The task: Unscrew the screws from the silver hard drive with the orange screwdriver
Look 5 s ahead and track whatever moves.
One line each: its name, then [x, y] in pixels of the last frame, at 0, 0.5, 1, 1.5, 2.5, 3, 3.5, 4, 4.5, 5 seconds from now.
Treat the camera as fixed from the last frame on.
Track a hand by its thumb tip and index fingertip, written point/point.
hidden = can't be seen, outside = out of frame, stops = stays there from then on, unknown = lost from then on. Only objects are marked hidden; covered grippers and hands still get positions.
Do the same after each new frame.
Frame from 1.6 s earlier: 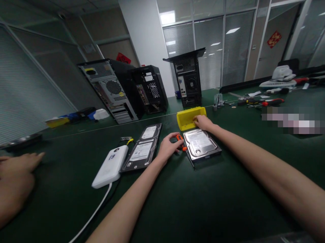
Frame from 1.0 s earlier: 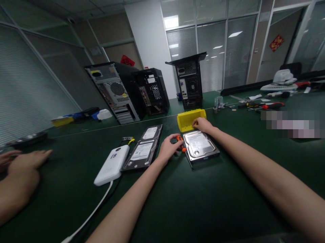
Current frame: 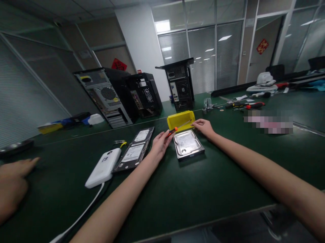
orange and black screwdriver: [176, 129] [180, 127] [181, 131] [183, 129] [204, 116] [204, 119] stops
left hand: [169, 131]/[166, 130] [183, 127]/[180, 126] [184, 130]/[181, 128] [186, 131]/[181, 125] [180, 136]/[180, 133] [178, 138]/[179, 137] [181, 139]/[182, 139] [175, 137]/[177, 135] [168, 138]/[169, 137] [165, 147]/[164, 145]
right hand: [192, 124]/[194, 125] [186, 137]/[185, 137] [188, 131]/[187, 130] [189, 134]/[185, 128] [202, 117]/[202, 118] [202, 118]/[202, 121] stops

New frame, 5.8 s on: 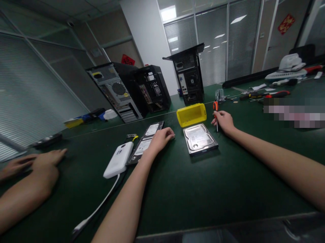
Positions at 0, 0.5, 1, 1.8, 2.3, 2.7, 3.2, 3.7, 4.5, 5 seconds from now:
left hand: [174, 136]/[174, 136] [181, 128]/[181, 126] [181, 125]/[179, 123] [184, 126]/[182, 122] [183, 129]/[183, 126] [185, 128]/[185, 125] [184, 128]/[186, 126] [185, 129]/[186, 128] stops
right hand: [213, 112]/[213, 116] [213, 112]/[213, 115] [215, 109]/[214, 114] [213, 111]/[214, 115] [213, 112]/[214, 115] [213, 112]/[214, 115] [213, 112]/[215, 115] [213, 112]/[214, 115] [214, 112]/[215, 115] [215, 107]/[215, 109]

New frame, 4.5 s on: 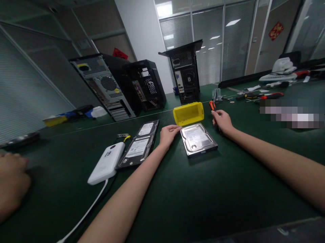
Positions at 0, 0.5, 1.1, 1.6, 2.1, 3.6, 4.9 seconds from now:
orange and black screwdriver: [214, 112] [215, 106] [186, 109] [196, 106] [201, 110] [198, 110] [198, 110]
left hand: [182, 128]/[181, 128] [180, 127]/[180, 128] [178, 128]/[179, 128] [176, 134]/[174, 134] [176, 134]/[173, 132] [180, 127]/[180, 127] [179, 129]/[182, 127]
right hand: [212, 111]/[213, 114] [214, 106]/[214, 108] [187, 102]/[185, 108] [195, 101]/[193, 106] [202, 104]/[196, 109] [199, 104]/[194, 111] [198, 103]/[194, 110]

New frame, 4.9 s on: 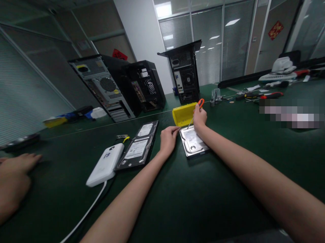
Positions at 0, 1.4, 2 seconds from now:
orange and black screwdriver: [197, 111] [184, 108] [183, 109]
right hand: [197, 104]/[193, 111] [181, 106]/[180, 108] [180, 107]/[180, 109]

